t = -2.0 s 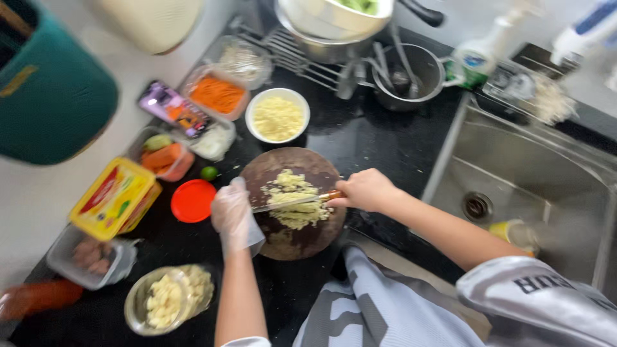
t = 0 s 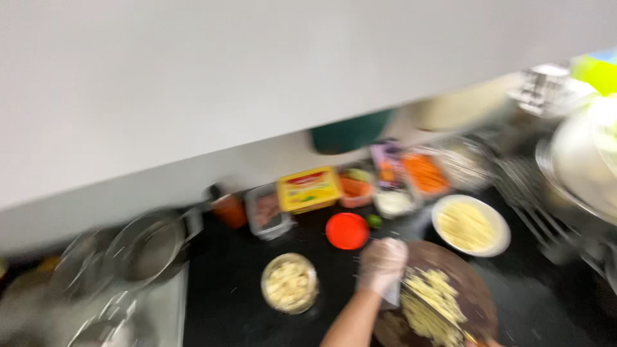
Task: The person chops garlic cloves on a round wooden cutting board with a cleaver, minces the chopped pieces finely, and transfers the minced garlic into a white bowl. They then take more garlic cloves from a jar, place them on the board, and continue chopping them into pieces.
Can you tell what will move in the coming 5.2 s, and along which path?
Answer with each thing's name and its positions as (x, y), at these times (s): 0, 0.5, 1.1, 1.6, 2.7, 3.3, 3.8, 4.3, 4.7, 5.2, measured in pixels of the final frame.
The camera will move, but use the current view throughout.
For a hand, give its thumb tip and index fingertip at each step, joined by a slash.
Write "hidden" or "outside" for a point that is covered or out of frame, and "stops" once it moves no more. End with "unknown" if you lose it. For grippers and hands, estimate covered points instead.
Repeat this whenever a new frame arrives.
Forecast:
cleaver with wooden handle: (439, 315) (447, 316) (453, 291) (452, 301) (448, 317) (449, 310) (446, 311) (446, 313) (450, 313) (451, 310)
left hand: (400, 240)/(399, 250) (395, 249)/(393, 260) (390, 241)/(385, 253) (393, 240)/(388, 253) (401, 241)/(395, 251) (396, 237)/(392, 248) (399, 235)/(394, 245) (401, 232)/(396, 243) (408, 231)/(402, 242) (398, 231)/(393, 241)

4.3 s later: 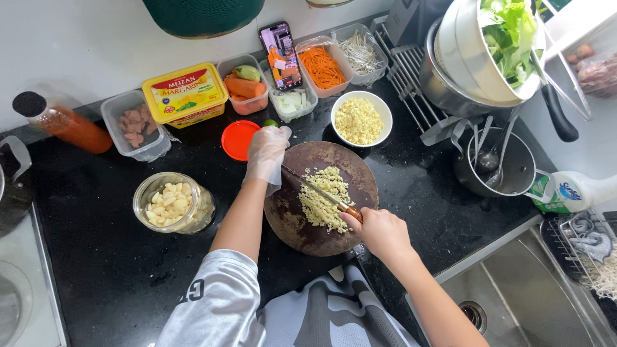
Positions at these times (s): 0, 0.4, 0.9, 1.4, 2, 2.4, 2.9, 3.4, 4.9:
cleaver with wooden handle: (326, 196) (329, 195) (330, 192) (337, 189) (341, 216) (336, 219) (339, 212) (341, 201) (340, 176)
left hand: (285, 125)/(283, 138) (290, 123)/(288, 137) (281, 124)/(279, 137) (287, 129)/(285, 141) (295, 154)/(293, 167) (288, 154)/(288, 168) (287, 153)/(285, 167) (285, 153)/(286, 167) (279, 147)/(280, 161)
right hand: (343, 218)/(366, 228) (345, 216)/(364, 224) (346, 210)/(370, 215) (358, 207)/(377, 209) (365, 234)/(385, 235) (361, 243)/(382, 245) (362, 230)/(383, 229) (364, 214)/(386, 213) (369, 182)/(387, 175)

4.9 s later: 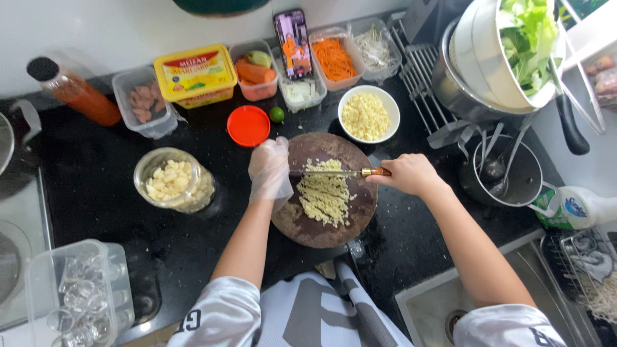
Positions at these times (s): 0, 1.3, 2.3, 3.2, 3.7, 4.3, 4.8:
cleaver with wooden handle: (340, 173) (334, 187) (331, 200) (335, 176) (337, 164) (334, 177) (329, 183)
left hand: (281, 137)/(282, 152) (282, 132)/(281, 146) (283, 129)/(282, 142) (279, 128)/(279, 142) (275, 121)/(275, 134) (278, 123)/(277, 136) (277, 126)/(275, 140)
right hand: (370, 182)/(388, 176) (361, 204)/(381, 207) (348, 218)/(368, 222) (359, 190)/(379, 192) (364, 176)/(382, 177) (355, 190)/(369, 191) (353, 199)/(372, 205)

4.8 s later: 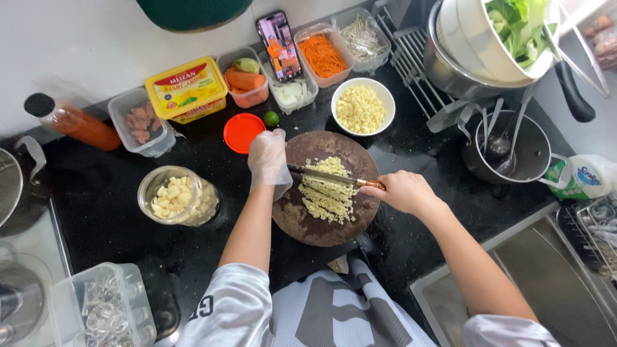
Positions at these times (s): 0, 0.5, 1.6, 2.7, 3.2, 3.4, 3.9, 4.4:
right hand: (362, 192)/(382, 196) (359, 202)/(378, 205) (358, 200)/(377, 203) (360, 193)/(380, 196) (365, 178)/(383, 178) (362, 184)/(380, 187) (360, 195)/(379, 200) (354, 202)/(374, 207)

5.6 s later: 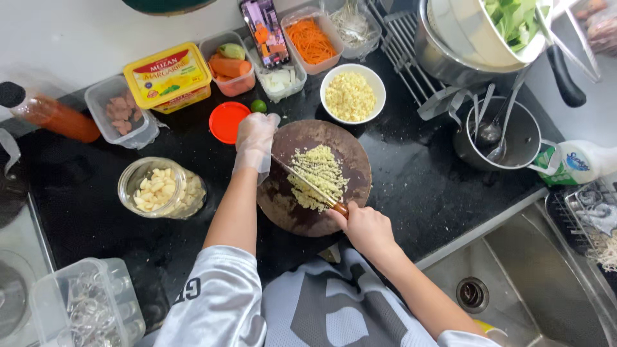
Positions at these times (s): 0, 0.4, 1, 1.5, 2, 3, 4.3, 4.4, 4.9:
cleaver with wooden handle: (312, 188) (316, 186) (322, 173) (327, 146) (327, 156) (336, 192) (329, 208) stops
left hand: (274, 113)/(271, 124) (270, 115)/(266, 125) (267, 112)/(264, 125) (265, 110)/(265, 123) (268, 109)/(268, 123) (285, 129)/(282, 146) (273, 157)/(272, 176) stops
right hand: (331, 212)/(353, 215) (334, 208)/(354, 210) (345, 190)/(363, 190) (355, 154)/(372, 151) (354, 166)/(373, 164) (362, 208)/(383, 208) (362, 224)/(385, 223) (359, 225)/(381, 224) (358, 221)/(381, 219)

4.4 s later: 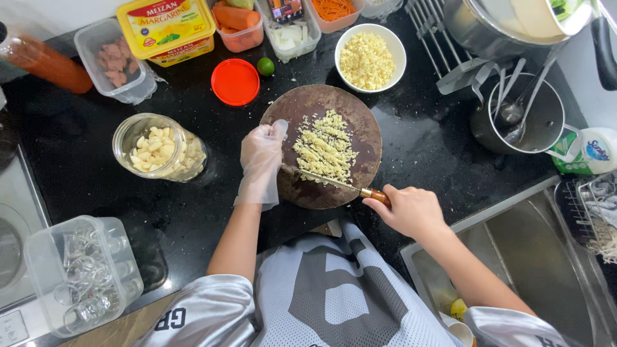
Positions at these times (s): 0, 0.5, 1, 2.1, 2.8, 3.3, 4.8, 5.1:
cleaver with wooden handle: (336, 183) (335, 182) (338, 171) (336, 164) (334, 175) (335, 168) (333, 149) (333, 142)
left hand: (280, 123)/(278, 144) (280, 128)/(277, 144) (280, 127)/(277, 141) (273, 122)/(272, 139) (275, 128)/(271, 145) (276, 124)/(272, 139) (268, 116)/(271, 132) (267, 116)/(271, 131)
right hand: (367, 202)/(390, 202) (366, 198)/(389, 198) (370, 180)/(391, 175) (369, 175)/(396, 172) (367, 190)/(392, 188) (369, 178)/(392, 174) (365, 154)/(384, 147) (363, 144)/(384, 133)

